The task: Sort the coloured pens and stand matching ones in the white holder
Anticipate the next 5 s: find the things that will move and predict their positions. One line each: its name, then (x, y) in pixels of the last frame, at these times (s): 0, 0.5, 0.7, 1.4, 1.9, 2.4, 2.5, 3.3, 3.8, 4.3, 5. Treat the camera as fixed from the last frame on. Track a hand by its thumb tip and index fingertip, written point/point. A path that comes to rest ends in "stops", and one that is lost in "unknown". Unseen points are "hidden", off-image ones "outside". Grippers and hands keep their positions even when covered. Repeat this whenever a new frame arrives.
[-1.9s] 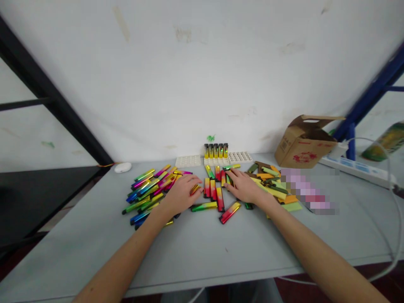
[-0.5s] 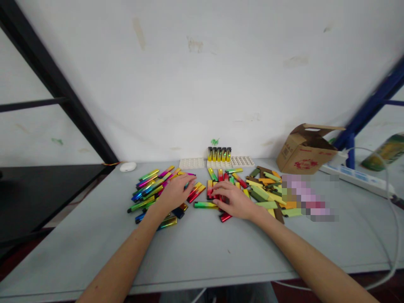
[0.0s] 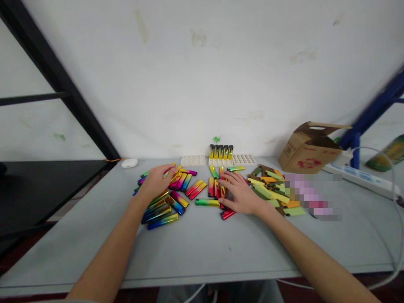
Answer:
red and gold lighter-shaped pen: (223, 194) (223, 194) (223, 194) (223, 194) (223, 194) (223, 194) (223, 194) (223, 194) (223, 197) (223, 194) (238, 177)
left hand: (175, 169)/(176, 167) (182, 172)/(185, 171) (192, 179)/(194, 174) (207, 192)/(206, 182) (205, 187)/(205, 182) (209, 192)/(209, 185) (210, 196)/(209, 186) (209, 198)/(208, 186) (207, 197)/(207, 188) (206, 196)/(208, 186) (206, 195)/(209, 178)
right hand: (220, 199)/(217, 183) (220, 202)/(217, 184) (219, 200)/(217, 183) (219, 198)/(217, 183) (219, 198)/(217, 183) (219, 198)/(217, 183) (219, 198)/(217, 183) (232, 181)/(228, 177) (230, 198)/(222, 201) (223, 201)/(220, 202) (234, 172)/(230, 177)

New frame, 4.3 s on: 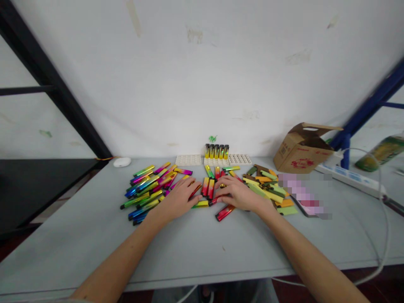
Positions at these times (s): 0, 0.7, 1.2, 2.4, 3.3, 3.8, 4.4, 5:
red and gold lighter-shaped pen: (218, 194) (233, 177) (232, 176) (241, 176) (234, 180) (233, 180) (233, 180) (255, 163)
right hand: (218, 201)/(215, 202) (229, 172)/(225, 177) (232, 171)/(226, 173) (245, 161)/(244, 179) (231, 172)/(234, 182) (231, 172)/(232, 182) (232, 170)/(230, 183) (245, 162)/(251, 164)

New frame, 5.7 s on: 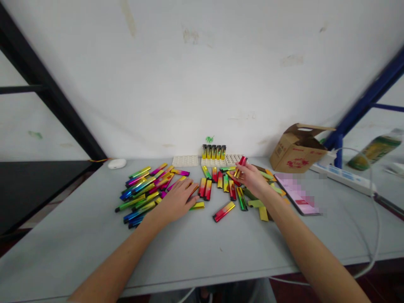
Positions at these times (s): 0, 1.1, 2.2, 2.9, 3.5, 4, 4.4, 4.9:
red and gold lighter-shaped pen: (241, 167) (225, 155) stops
red and gold lighter-shaped pen: (208, 190) (208, 190) (208, 190) (208, 190) (208, 192) (211, 200) (208, 201) (226, 172)
right hand: (236, 165)/(237, 165) (224, 153)/(224, 151) (227, 159)/(226, 148) (218, 184)/(212, 176) (214, 195)/(203, 196) (217, 200)/(207, 203) (212, 201)/(209, 202) (222, 172)/(220, 174)

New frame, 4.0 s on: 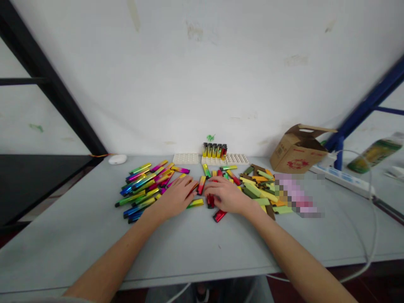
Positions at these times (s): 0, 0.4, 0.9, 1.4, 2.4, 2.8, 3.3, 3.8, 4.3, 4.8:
red and gold lighter-shaped pen: (211, 198) (208, 199) (226, 170) (224, 174) (228, 173) (230, 173) (231, 175) (234, 176) stops
right hand: (217, 198)/(206, 201) (212, 199)/(208, 200) (223, 171)/(220, 172) (218, 174)/(218, 177) (219, 171)/(219, 170) (224, 168)/(222, 167) (236, 160)/(228, 174) (236, 163)/(236, 178) (236, 165)/(238, 178) (233, 166)/(235, 177)

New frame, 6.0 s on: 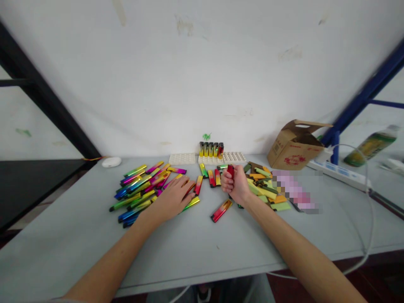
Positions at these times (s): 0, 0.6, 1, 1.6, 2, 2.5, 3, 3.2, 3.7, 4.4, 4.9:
red and gold lighter-shaped pen: (230, 176) (229, 175) (226, 176) (225, 172) (224, 164) (224, 155) (219, 153) (217, 153) stops
red and gold lighter-shaped pen: (211, 178) (211, 178) (211, 178) (211, 178) (211, 178) (211, 178) (211, 178) (211, 178) (211, 178) (210, 183) (207, 191)
right hand: (229, 167)/(231, 176) (228, 164)/(232, 178) (228, 160)/(228, 176) (222, 166)/(221, 168) (223, 163)/(226, 157) (224, 155)/(230, 147) (217, 151)/(219, 146) (215, 153)/(216, 148) (219, 152)/(217, 146) (219, 186)/(206, 184) (213, 192)/(204, 193)

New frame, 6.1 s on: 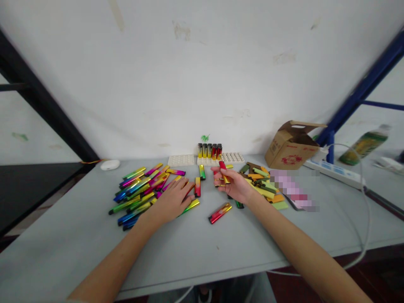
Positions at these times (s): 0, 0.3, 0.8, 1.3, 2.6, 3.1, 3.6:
right hand: (220, 172)/(213, 169) (223, 174)/(216, 169) (223, 174)/(216, 168) (229, 162)/(221, 172) (226, 167)/(229, 179) (229, 164)/(231, 178) (227, 167)/(228, 177)

